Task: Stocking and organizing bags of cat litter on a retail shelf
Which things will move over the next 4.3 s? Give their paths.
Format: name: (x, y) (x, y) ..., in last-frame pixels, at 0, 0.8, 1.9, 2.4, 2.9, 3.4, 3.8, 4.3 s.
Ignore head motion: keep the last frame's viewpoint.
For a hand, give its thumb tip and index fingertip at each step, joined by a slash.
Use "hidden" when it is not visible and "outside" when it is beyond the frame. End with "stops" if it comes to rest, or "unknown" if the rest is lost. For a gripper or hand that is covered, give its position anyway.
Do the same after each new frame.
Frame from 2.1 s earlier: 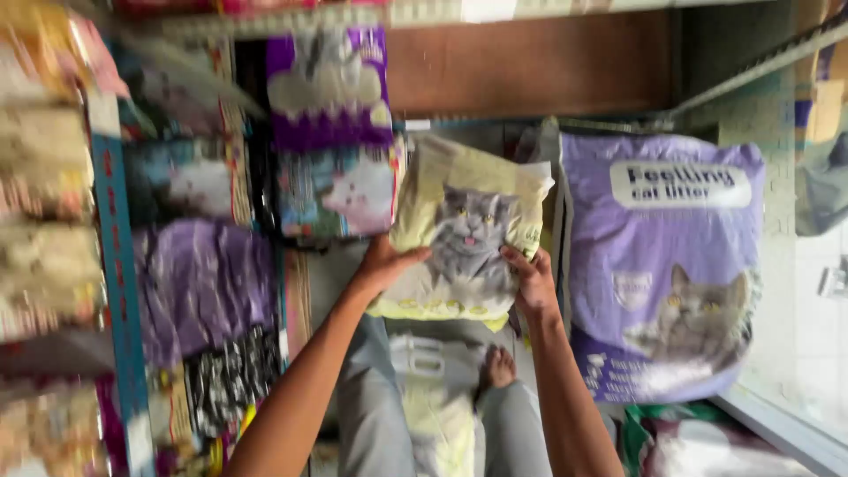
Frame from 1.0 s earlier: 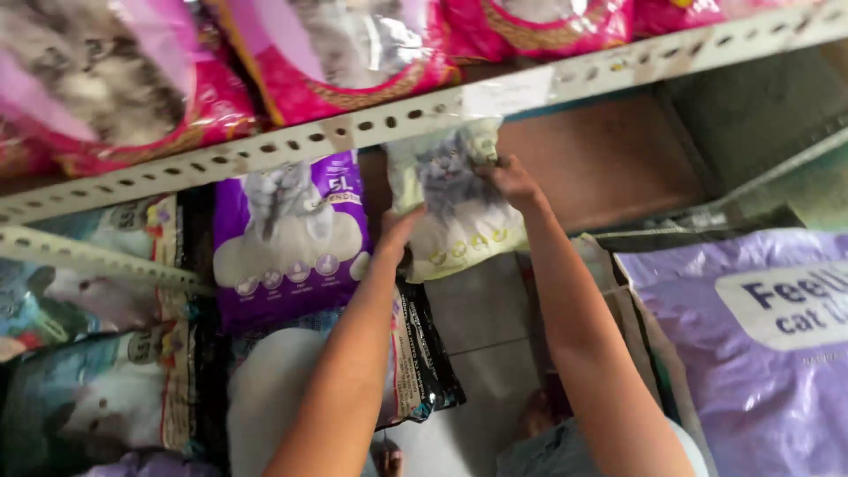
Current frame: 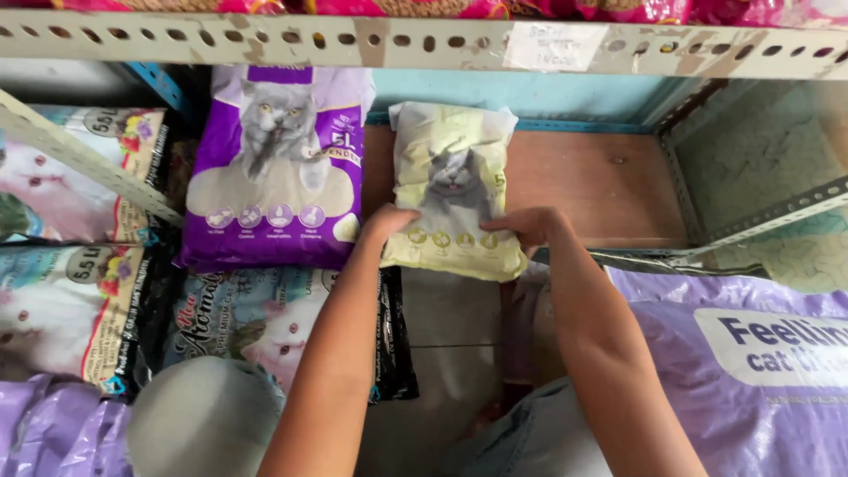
pale yellow cat litter bag: (453, 192) (464, 189) (445, 171) (441, 170) (429, 168) (426, 166) stops
left hand: (424, 217)/(406, 217) (442, 144)/(405, 143) (421, 182)/(396, 173) (389, 189)/(381, 173) (399, 185)/(389, 164) (446, 249)/(441, 201) (411, 242)/(433, 194) (431, 218)/(434, 192)
right hand: (474, 223)/(488, 249) (482, 136)/(518, 139) (461, 185)/(487, 182) (471, 177)/(497, 169) (456, 176)/(476, 173) (463, 171)/(472, 173) (461, 170)/(469, 183) (480, 173)/(479, 189)

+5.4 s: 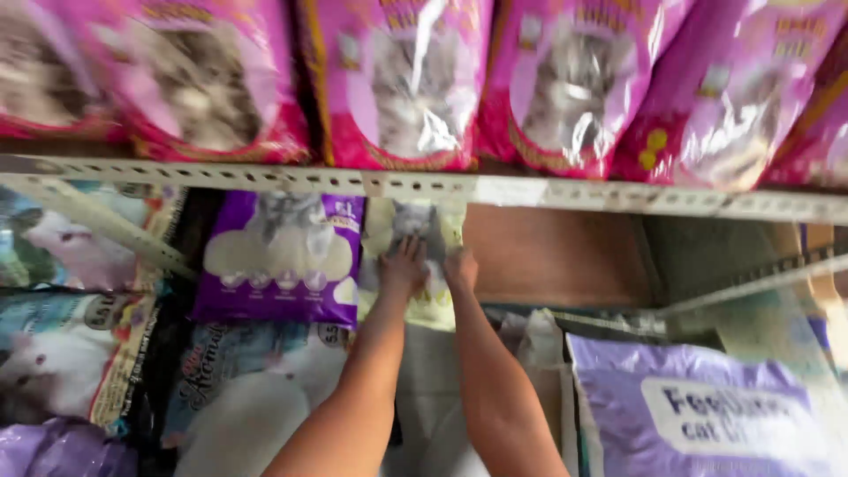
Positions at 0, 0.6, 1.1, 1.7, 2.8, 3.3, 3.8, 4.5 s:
pale yellow cat litter bag: (413, 245) (420, 228) stops
left hand: (432, 269)/(427, 244) (582, 305)/(575, 302) outside outside outside outside outside outside
right hand: (449, 254)/(458, 251) (595, 328)/(590, 323) outside outside outside outside outside outside

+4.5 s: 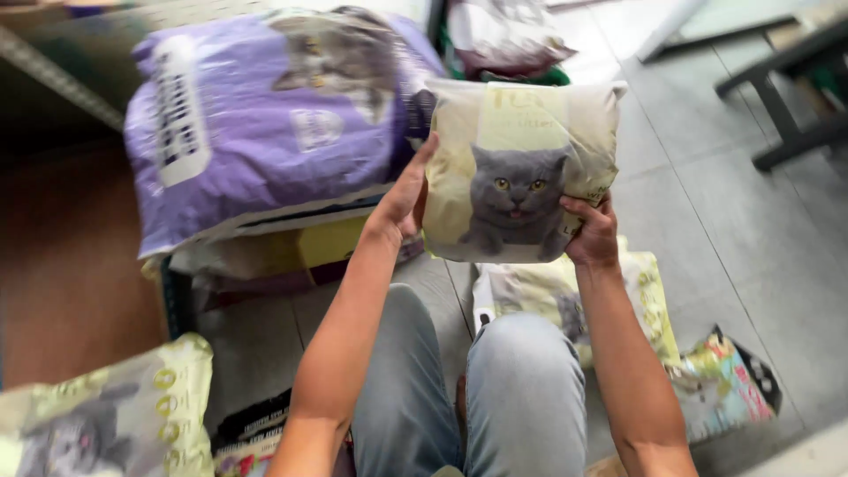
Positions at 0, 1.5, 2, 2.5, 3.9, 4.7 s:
pale yellow cat litter bag: (519, 172) (47, 393) (87, 427) (76, 431) (66, 437) (88, 419)
left hand: (437, 133)/(471, 152) (41, 406)/(33, 429) outside outside (95, 443)/outside (96, 441)/outside
right hand: (560, 203)/(584, 176) (41, 370)/(35, 353) (37, 432)/(22, 412) (101, 416)/(68, 388) (79, 419)/(76, 399) (66, 390)/(52, 381)

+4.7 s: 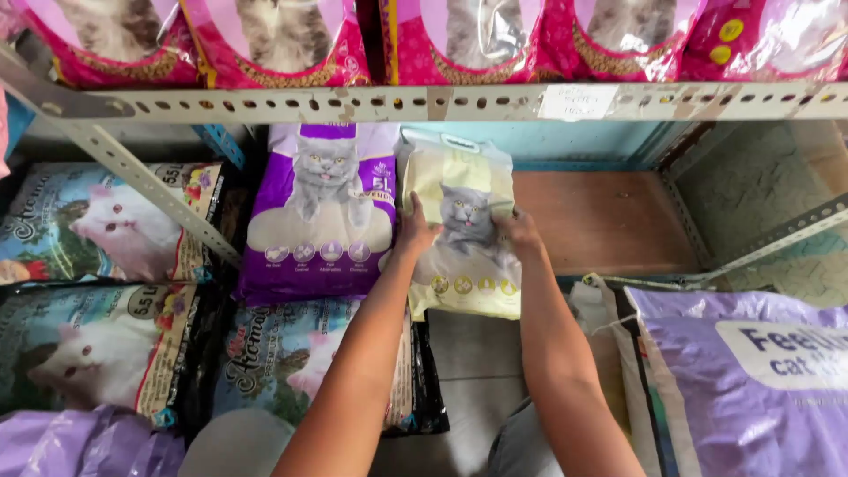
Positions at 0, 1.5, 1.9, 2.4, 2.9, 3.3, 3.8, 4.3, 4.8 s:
pale yellow cat litter bag: (461, 225) (454, 210) (451, 212) (451, 213) (445, 214) (455, 228) (458, 238) (454, 235) (453, 229)
left hand: (443, 227)/(412, 192) (455, 234)/(433, 211) (454, 247)/(452, 222) (457, 244)/(447, 219) (461, 254)/(448, 214) (460, 229)/(432, 200) (464, 211)/(440, 184) (453, 209)/(430, 180) (460, 222)/(421, 191)
right hand: (488, 216)/(495, 207) (507, 235)/(507, 257) (510, 235)/(502, 245) (528, 206)/(532, 201) (481, 219)/(498, 198) (478, 226)/(503, 204) (483, 209)/(506, 196) (479, 209)/(490, 189) (485, 206)/(498, 186)

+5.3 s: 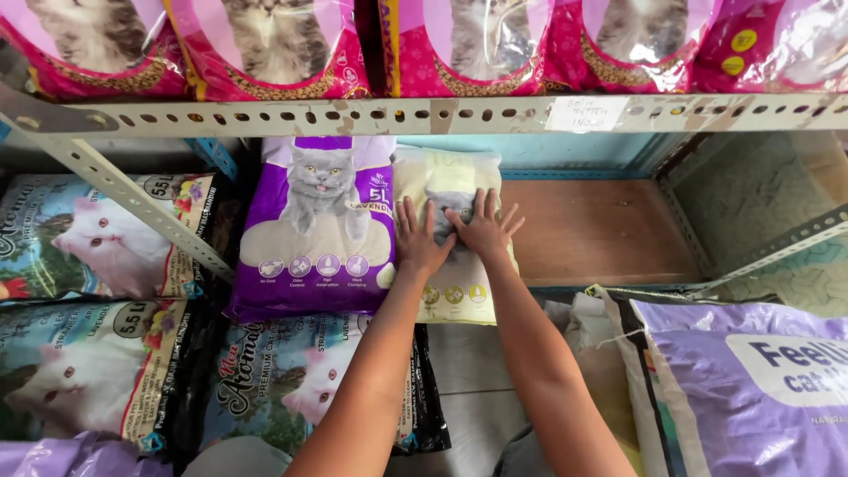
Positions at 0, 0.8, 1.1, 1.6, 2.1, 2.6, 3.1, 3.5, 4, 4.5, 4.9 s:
pale yellow cat litter bag: (449, 232) (443, 241) (440, 245) (462, 244) stops
left hand: (455, 236)/(430, 201) (472, 248)/(463, 222) (517, 259)/(520, 240) (742, 413)/(756, 381) outside outside outside outside outside outside outside
right hand: (446, 210)/(481, 190) (483, 199)/(491, 192) (495, 228)/(498, 223) (782, 312)/(787, 287) outside outside outside outside outside outside outside

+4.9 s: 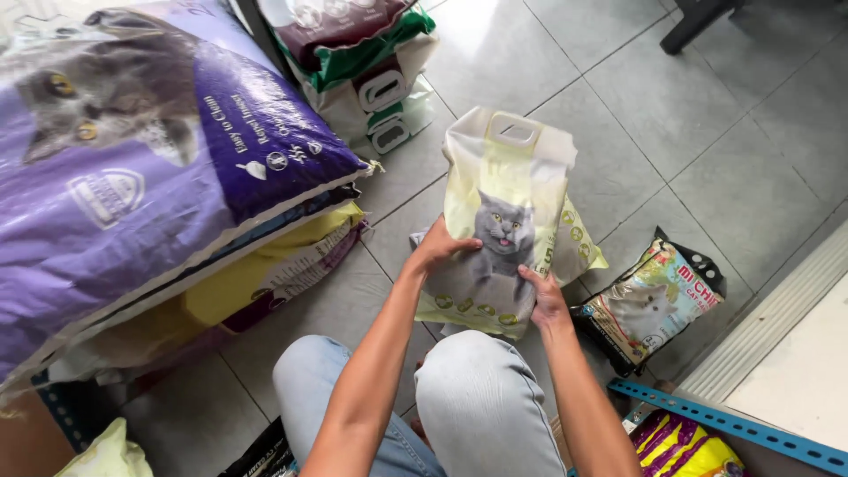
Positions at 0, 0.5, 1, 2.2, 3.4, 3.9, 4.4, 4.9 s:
pale yellow cat litter bag: (494, 225) (272, 177) outside outside outside outside outside outside
left hand: (484, 244)/(464, 214) (308, 197)/(265, 150) (49, 286)/(16, 271) outside (128, 476)/outside outside outside outside
right hand: (516, 262)/(522, 252) (403, 188)/(406, 159) (122, 272)/(122, 243) outside outside/(20, 466) outside outside/(24, 470) outside

